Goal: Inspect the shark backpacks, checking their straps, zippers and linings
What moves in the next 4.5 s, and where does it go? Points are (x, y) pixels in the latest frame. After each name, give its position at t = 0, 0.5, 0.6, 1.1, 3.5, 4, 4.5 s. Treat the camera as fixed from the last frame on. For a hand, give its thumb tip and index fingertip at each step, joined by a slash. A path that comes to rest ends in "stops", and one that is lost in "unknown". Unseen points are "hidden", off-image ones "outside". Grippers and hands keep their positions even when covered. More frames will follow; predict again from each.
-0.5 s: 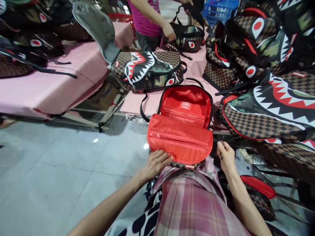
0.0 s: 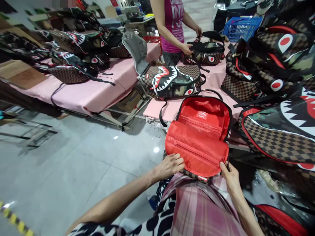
checkered shark backpack: (199, 136) (199, 136) (199, 139) (196, 148) (194, 156) (189, 148) (186, 141)
left hand: (183, 167)/(182, 167) (203, 132)/(203, 133) (203, 129)/(200, 130) (192, 135)/(188, 137) unknown
right hand: (221, 163)/(222, 169) (214, 168)/(213, 167) (216, 170)/(214, 169) (208, 129)/(205, 124) (224, 175)/(208, 163) (231, 173)/(214, 156) (211, 153)/(195, 142)

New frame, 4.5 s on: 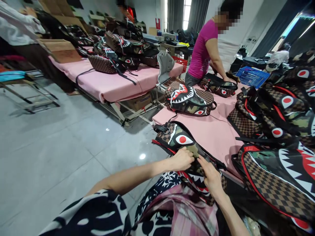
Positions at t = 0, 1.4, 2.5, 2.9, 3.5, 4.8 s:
checkered shark backpack: (190, 157) (209, 161) (208, 163) (208, 162) (202, 168) (215, 173)
small thread snips: hidden hidden hidden (227, 195) (244, 198) hidden
left hand: (190, 165)/(189, 162) (182, 150)/(182, 155) (181, 145)/(181, 146) (179, 150)/(179, 157) (213, 139)/(208, 144) (227, 165)/(222, 172)

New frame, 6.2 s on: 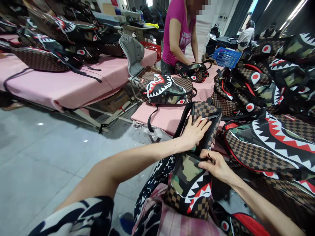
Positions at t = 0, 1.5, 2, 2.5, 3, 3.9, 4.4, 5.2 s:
checkered shark backpack: (194, 161) (210, 149) (207, 150) (204, 152) (204, 153) (201, 154) (198, 156) (196, 152)
small thread snips: (211, 159) (216, 186) hidden hidden hidden (214, 190) (203, 187) hidden
left hand: (199, 141)/(210, 122) (190, 179)/(194, 181) (190, 180)/(192, 184) (189, 180)/(191, 185) (188, 179)/(192, 183) (193, 167)/(188, 172) (187, 151)/(180, 156) (184, 168)/(188, 174)
right hand: (198, 163)/(202, 165) (209, 189)/(203, 174) (204, 177)/(202, 178) (201, 176)/(200, 176) (203, 176)/(201, 173) (206, 181)/(203, 172) (210, 188)/(197, 179) (203, 182)/(193, 180)

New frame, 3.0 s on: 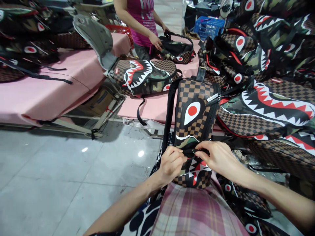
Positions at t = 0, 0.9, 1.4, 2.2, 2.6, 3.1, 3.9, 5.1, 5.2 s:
checkered shark backpack: (195, 131) (192, 133) (190, 135) (188, 131) (189, 132) (190, 132) (196, 129) (187, 125) (187, 125)
small thread snips: hidden (210, 161) (199, 161) hidden hidden hidden hidden hidden hidden
left hand: (184, 158)/(188, 160) (186, 146)/(182, 151) (173, 131)/(168, 138) (178, 149)/(182, 153) (184, 150)/(181, 153) (146, 144)/(145, 143) (176, 160)/(180, 163) (179, 154)/(178, 157) (177, 153)/(178, 157)
right hand: (197, 151)/(196, 150) (201, 156)/(197, 149) (206, 160)/(192, 156) (199, 157)/(189, 157) (199, 157)/(190, 158) (204, 157)/(191, 155) (200, 164)/(192, 162) (194, 164)/(189, 163) (195, 164)/(190, 163)

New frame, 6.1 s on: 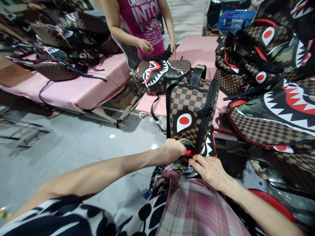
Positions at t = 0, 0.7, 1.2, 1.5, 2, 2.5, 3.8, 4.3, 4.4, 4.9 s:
checkered shark backpack: (192, 126) (196, 128) (203, 129) (199, 129) (199, 130) (198, 131) (202, 128) (198, 127) (199, 128) (194, 129)
small thread snips: hidden hidden (204, 185) (202, 184) (202, 182) (204, 179) hidden (198, 179) (197, 180) (197, 183)
left hand: (181, 153)/(180, 155) (183, 154)/(185, 157) (192, 163)/(190, 164) (190, 165)/(188, 169) (190, 167)/(187, 165) (189, 160)/(188, 164) (179, 162)/(181, 166) (183, 164)/(185, 165) (185, 163)/(184, 168) (183, 165)/(182, 169)
right hand: (198, 163)/(190, 160) (211, 170)/(197, 163) (210, 177)/(200, 171) (209, 177)/(198, 172) (212, 179)/(199, 172) (204, 180)/(200, 168) (201, 170)/(203, 172) (201, 177)/(197, 168) (203, 178)/(195, 172) (203, 181)/(193, 175)

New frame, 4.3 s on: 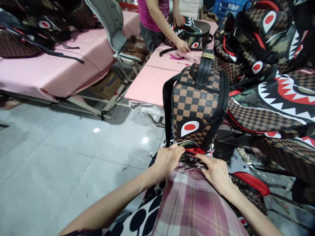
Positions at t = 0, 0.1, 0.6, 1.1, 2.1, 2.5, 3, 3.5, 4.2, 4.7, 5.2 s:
checkered shark backpack: (198, 115) (198, 115) (192, 117) (193, 117) (185, 117) (187, 116) (187, 116) (188, 115) (178, 112) (171, 117) (187, 116)
small thread snips: (198, 165) (196, 167) (196, 169) (198, 169) hidden hidden hidden hidden hidden hidden (200, 132)
left hand: (182, 152)/(184, 153) (184, 151)/(183, 156) (181, 154)/(180, 157) (182, 153)/(180, 157) (178, 154)/(179, 157) (176, 156)/(178, 158) (175, 156)/(178, 158) (157, 149)/(157, 156) (163, 130)/(161, 129) (150, 115)/(155, 115) (155, 102)/(157, 101)
right hand: (200, 163)/(196, 156) (202, 164)/(195, 159) (202, 167)/(192, 162) (203, 167)/(193, 162) (192, 159)/(194, 160) (189, 159)/(191, 159) (189, 158)/(190, 159) (191, 159)/(192, 161) (218, 153)/(217, 156) (201, 109)/(195, 110) (202, 124)/(197, 111)

